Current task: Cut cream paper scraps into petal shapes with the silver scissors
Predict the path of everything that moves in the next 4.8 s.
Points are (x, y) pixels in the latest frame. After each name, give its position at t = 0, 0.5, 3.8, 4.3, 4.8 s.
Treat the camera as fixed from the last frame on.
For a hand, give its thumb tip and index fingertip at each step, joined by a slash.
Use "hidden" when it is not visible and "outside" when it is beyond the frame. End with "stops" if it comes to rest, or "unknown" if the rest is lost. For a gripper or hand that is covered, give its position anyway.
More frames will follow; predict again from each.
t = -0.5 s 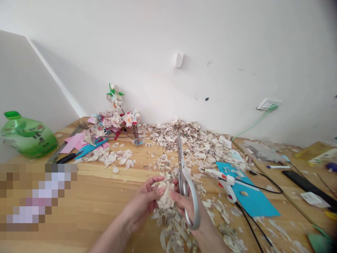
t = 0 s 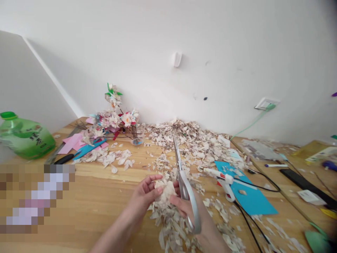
large cream paper scrap: (166, 192) (165, 196) (158, 170) (157, 168) (155, 169)
left hand: (164, 187)/(162, 177) (162, 189)/(162, 181) (160, 172)/(151, 153) (158, 172)/(153, 159) (156, 172)/(148, 155)

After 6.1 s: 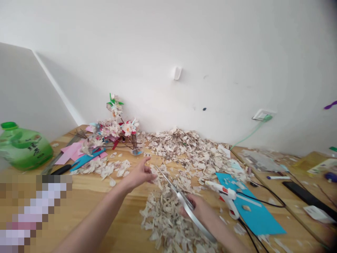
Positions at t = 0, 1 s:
silver scissors: (180, 197) (187, 178)
left hand: (159, 176)/(152, 159) (165, 171)/(160, 161)
right hand: (183, 210)/(186, 210) (177, 187)/(184, 183)

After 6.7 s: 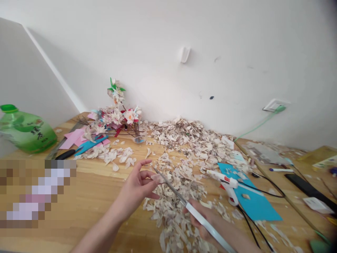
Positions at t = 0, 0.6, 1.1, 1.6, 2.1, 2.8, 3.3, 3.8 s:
silver scissors: hidden (189, 206) (189, 206) (190, 207) (190, 201) (187, 197) (190, 181) (171, 182)
small cream paper scrap: (158, 179) (155, 174) (156, 174) (156, 173) (148, 173) hidden hidden hidden
left hand: (163, 177)/(153, 161) (158, 174)/(147, 160) (158, 175)/(147, 162) (157, 173)/(146, 162) (152, 171)/(142, 162) (145, 159)/(145, 147) (154, 179)/(163, 169) (157, 206)/(150, 183)

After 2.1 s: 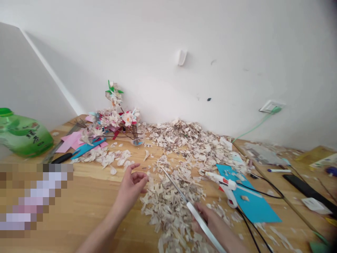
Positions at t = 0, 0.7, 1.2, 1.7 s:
silver scissors: (189, 204) (185, 200) (189, 183) (169, 185)
left hand: (149, 174)/(140, 165) (143, 161)/(144, 149) (152, 182)/(161, 171) (155, 211)/(148, 187)
right hand: (193, 224)/(194, 222) (183, 214)/(189, 215) (180, 191)/(181, 193) (161, 201)/(168, 192)

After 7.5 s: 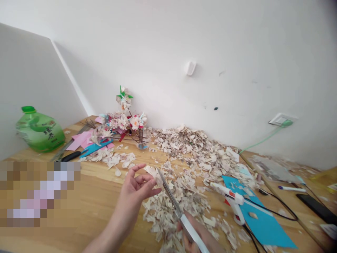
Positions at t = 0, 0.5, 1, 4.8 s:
silver scissors: (182, 216) (190, 203) (196, 192) hidden
cream paper scrap: (153, 173) (151, 171) (170, 191) (159, 178)
left hand: (156, 177)/(145, 165) (157, 175)/(146, 165) (168, 189)/(158, 172) (158, 179)/(145, 165)

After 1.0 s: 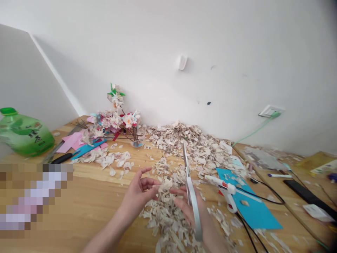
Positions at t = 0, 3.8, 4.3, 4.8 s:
silver scissors: (190, 186) hidden (182, 212) (193, 205)
cream paper scrap: (165, 187) (153, 176) (153, 174) (129, 166)
left hand: (161, 185)/(153, 169) (151, 177)/(138, 163) (152, 176)/(139, 162) (131, 169)/(123, 157)

